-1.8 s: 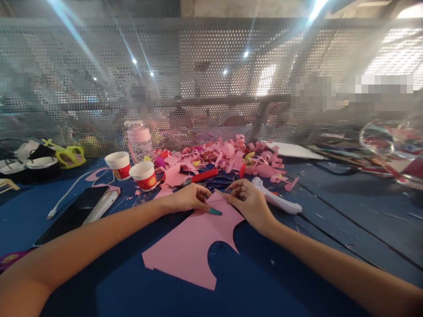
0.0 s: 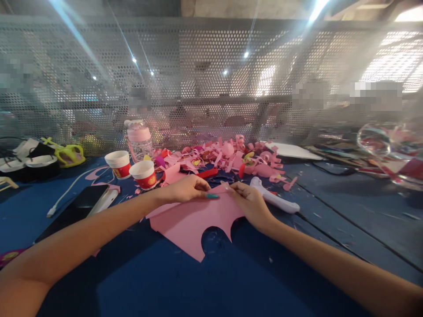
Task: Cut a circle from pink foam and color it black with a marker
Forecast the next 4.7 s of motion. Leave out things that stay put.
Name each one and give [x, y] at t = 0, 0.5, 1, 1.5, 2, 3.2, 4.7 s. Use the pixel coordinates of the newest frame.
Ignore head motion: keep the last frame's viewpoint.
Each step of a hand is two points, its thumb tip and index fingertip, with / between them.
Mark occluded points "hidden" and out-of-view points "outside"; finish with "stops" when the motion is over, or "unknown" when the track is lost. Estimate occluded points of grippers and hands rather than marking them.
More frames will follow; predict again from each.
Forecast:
large pink foam sheet with cutouts: [196, 218] [197, 217] [198, 223] [200, 225] [199, 223] [197, 222] [188, 200]
left hand: [217, 199]/[211, 201] [214, 195]/[216, 197] [209, 205]/[215, 200] [211, 212]/[214, 208] [212, 207]/[216, 203] [213, 207]/[216, 204] [175, 155]/[183, 140]
right hand: [226, 185]/[231, 196] [229, 183]/[230, 192] [227, 186]/[234, 198] [229, 186]/[234, 198] [228, 186]/[232, 196] [221, 191]/[232, 203] [217, 200]/[224, 211]

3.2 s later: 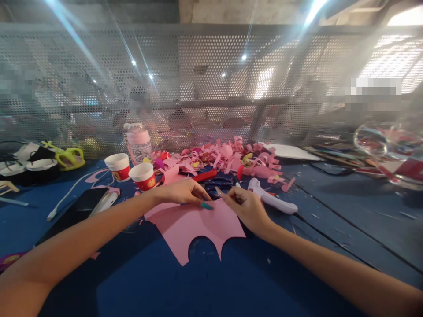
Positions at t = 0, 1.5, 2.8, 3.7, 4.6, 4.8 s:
large pink foam sheet with cutouts: [195, 224] [184, 201] stops
square pink foam scrap: hidden hidden hidden hidden [178, 160] [183, 148]
left hand: [211, 209]/[215, 205] [174, 157]/[182, 142] [225, 221]/[221, 191] [225, 240]/[238, 234] [221, 239]/[230, 231] [222, 239]/[232, 231]
right hand: [219, 193]/[231, 204] [216, 201]/[223, 212] [230, 189]/[232, 199] [209, 176]/[222, 184] [176, 156]/[178, 154] [185, 148]/[185, 145]

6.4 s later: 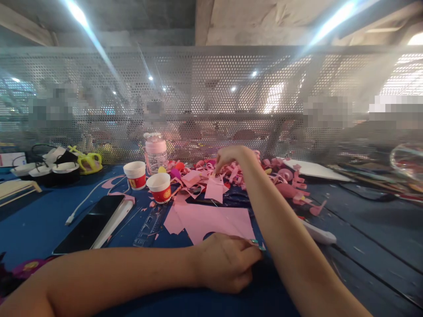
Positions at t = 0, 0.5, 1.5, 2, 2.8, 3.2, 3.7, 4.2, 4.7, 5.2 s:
angular pink foam scrap: hidden hidden hidden hidden [201, 164] [203, 153] [205, 162] [205, 162] [205, 162] hidden
tangled bunch of pink foam scraps: [233, 171] [233, 171] [233, 171] [233, 171] [233, 171] [233, 171] [233, 171] [236, 164] [235, 152] [240, 134]
left hand: [248, 266]/[261, 261] [248, 267]/[257, 263] [247, 268]/[251, 265] [252, 281]/[250, 274] [259, 297]/[251, 288] [257, 296]/[250, 287] stops
right hand: [214, 175]/[215, 170] [197, 169]/[195, 171] [191, 174]/[196, 172] [191, 175]/[200, 167] [201, 158]/[204, 159] [212, 145]/[210, 146] [217, 151]/[215, 149] [231, 175]/[232, 160] [242, 152]/[243, 148] [250, 141]/[244, 132]

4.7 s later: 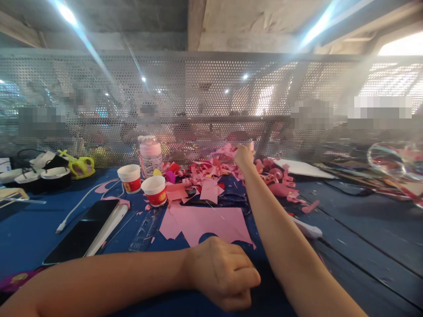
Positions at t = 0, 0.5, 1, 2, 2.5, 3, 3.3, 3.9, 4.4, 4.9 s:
tangled bunch of pink foam scraps: [228, 153] [232, 136] [233, 144] [238, 164] stops
left hand: [248, 288]/[244, 284] [249, 290]/[242, 283] [248, 286]/[244, 282] [250, 284]/[251, 277] [255, 273]/[253, 234] [253, 274]/[248, 249] [250, 272]/[261, 260] [249, 272]/[259, 265] [246, 262]/[249, 252] [241, 256]/[244, 248]
right hand: [235, 154]/[235, 150] [242, 143]/[237, 134] [243, 148]/[238, 142] [227, 146]/[228, 140] [228, 188]/[234, 181] [219, 226]/[206, 209] [226, 252]/[213, 228] [237, 251]/[221, 227] [244, 247]/[227, 225] [250, 220]/[248, 200]

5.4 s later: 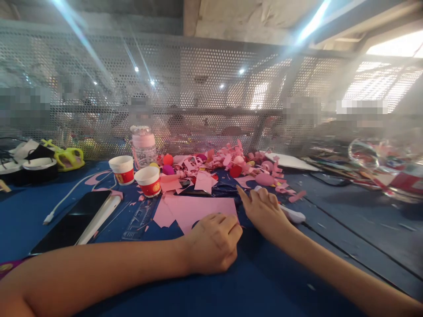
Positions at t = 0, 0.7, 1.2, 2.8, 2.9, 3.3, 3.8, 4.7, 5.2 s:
large pink foam sheet with cutouts: [197, 210] [197, 210] [197, 210] [199, 220] [197, 220] [191, 235] [186, 243] stops
red and white paper cup: [148, 181] [148, 181] [148, 181] [148, 181] [148, 181] [148, 181] [151, 178] [223, 230] [222, 228]
white marker with black tip: hidden [246, 219] [279, 254] [243, 251] [243, 254] [246, 265] [274, 243] [282, 214] [297, 256]
left hand: [236, 243]/[235, 238] [232, 220]/[230, 193] [237, 233]/[234, 233] [183, 194]/[182, 194] [184, 193]/[182, 193] [195, 185]/[186, 171] [170, 174]/[163, 169] [242, 229]/[239, 210] [247, 219]/[238, 215]
right hand: [252, 201]/[239, 187] [249, 237]/[228, 213] [262, 247]/[254, 270] [228, 262]/[217, 222] [228, 266]/[217, 225] [229, 280]/[212, 232] [254, 239]/[247, 238] [276, 196]/[255, 200] [270, 234]/[269, 248]

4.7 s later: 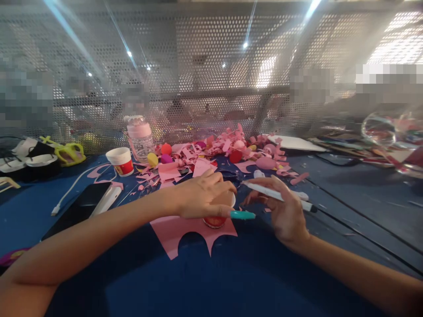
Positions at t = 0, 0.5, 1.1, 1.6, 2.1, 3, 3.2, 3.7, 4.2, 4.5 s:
red and white paper cup: [218, 214] [216, 212] [214, 212] [214, 212] [214, 212] [210, 211] stops
white marker with black tip: [280, 196] [292, 236] [243, 261] [243, 262] [247, 265] [215, 271] [211, 273] [200, 252] [200, 253] [203, 261]
left hand: [237, 212]/[236, 195] [242, 203]/[234, 199] [237, 205]/[235, 197] [237, 205]/[234, 198] [237, 207]/[234, 198] stops
right hand: [274, 178]/[252, 183] [264, 216]/[263, 229] [216, 274]/[216, 252] [214, 244]/[232, 259] [221, 242]/[242, 263] [213, 263]/[212, 278] [203, 254]/[202, 258] [205, 240]/[194, 237] [202, 239]/[196, 240] [202, 244]/[199, 247]

